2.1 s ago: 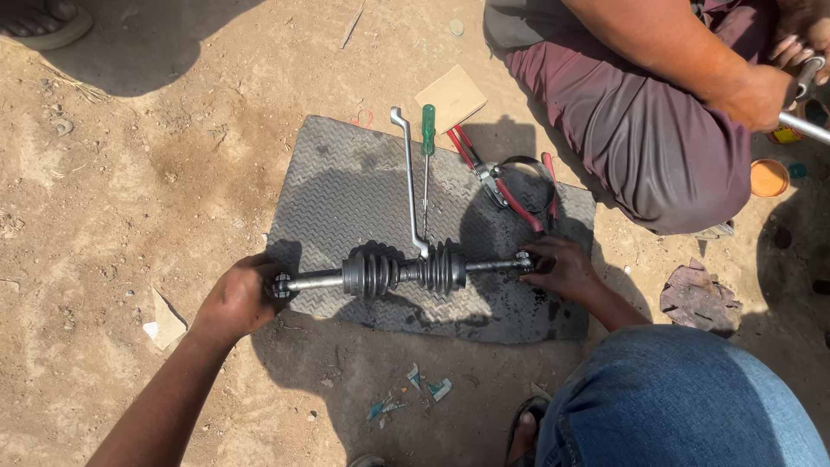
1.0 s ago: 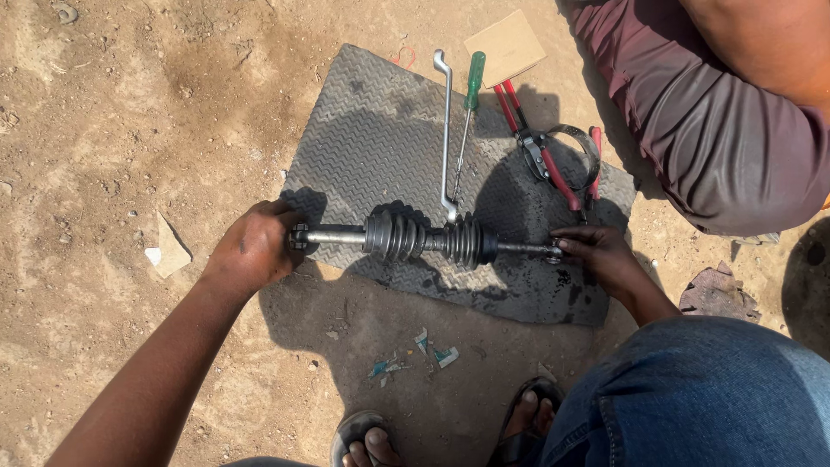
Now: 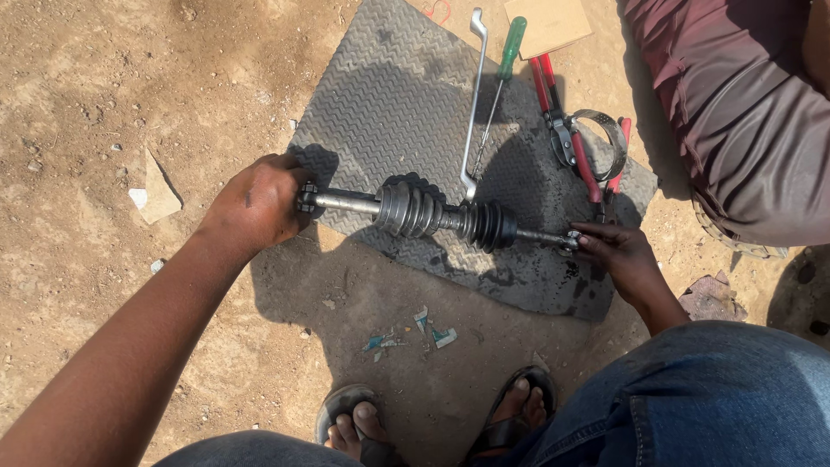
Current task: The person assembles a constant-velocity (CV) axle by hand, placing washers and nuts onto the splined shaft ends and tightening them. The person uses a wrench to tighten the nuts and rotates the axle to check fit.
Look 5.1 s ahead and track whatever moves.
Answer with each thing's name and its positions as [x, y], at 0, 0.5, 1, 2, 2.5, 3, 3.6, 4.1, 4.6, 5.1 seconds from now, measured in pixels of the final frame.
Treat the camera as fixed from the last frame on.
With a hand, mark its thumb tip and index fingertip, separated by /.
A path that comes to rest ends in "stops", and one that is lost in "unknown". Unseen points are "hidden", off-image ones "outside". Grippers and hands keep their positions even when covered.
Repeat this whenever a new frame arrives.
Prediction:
small dark metal nut: hidden [566, 265] [566, 265] [566, 265] [566, 265] [571, 261] [580, 248] [579, 241] hidden hidden
left hand: [294, 211]/[295, 181] [295, 214]/[299, 186] [287, 219]/[283, 203] stops
right hand: [582, 239]/[574, 226] [584, 238]/[577, 224] [587, 234]/[580, 222] [583, 241]/[579, 211] [583, 259]/[595, 238] [569, 270]/[578, 257] [574, 252]/[589, 249] [572, 248]/[590, 244] [575, 253]/[597, 216] [573, 253]/[577, 217]

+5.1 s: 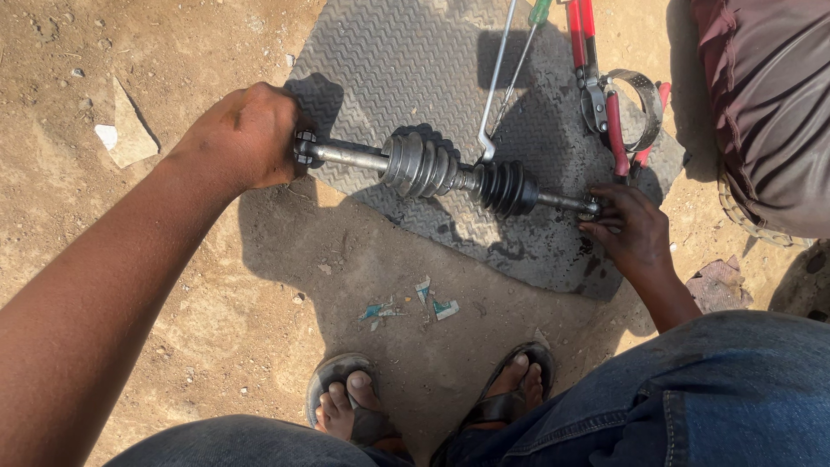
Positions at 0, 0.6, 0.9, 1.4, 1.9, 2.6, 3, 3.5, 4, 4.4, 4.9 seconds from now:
left hand: [283, 173]/[270, 150] [282, 169]/[265, 147] [285, 169]/[266, 146] [283, 166]/[264, 148] [284, 170]/[261, 146] [282, 167]/[262, 145] [280, 168]/[262, 145] [283, 174]/[274, 145] [281, 168]/[278, 143] [288, 168]/[300, 128] [292, 168]/[309, 122]
right hand: [583, 228]/[592, 190] [585, 230]/[592, 192] [588, 224]/[592, 192] [595, 215]/[594, 191] [606, 200]/[595, 192] [582, 226]/[590, 188] [583, 229]/[592, 191] [589, 231]/[594, 194] [593, 230]/[597, 195] [589, 237]/[597, 193] [586, 231]/[594, 194]

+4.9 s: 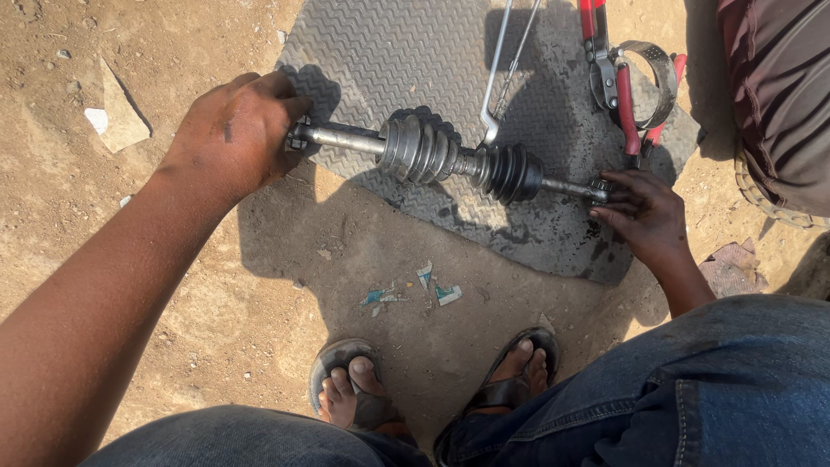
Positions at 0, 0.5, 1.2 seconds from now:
left hand: [288, 153]/[304, 103] [287, 154]/[303, 95] outside
right hand: [595, 212]/[603, 174] [590, 220]/[608, 171] [712, 37]/outside

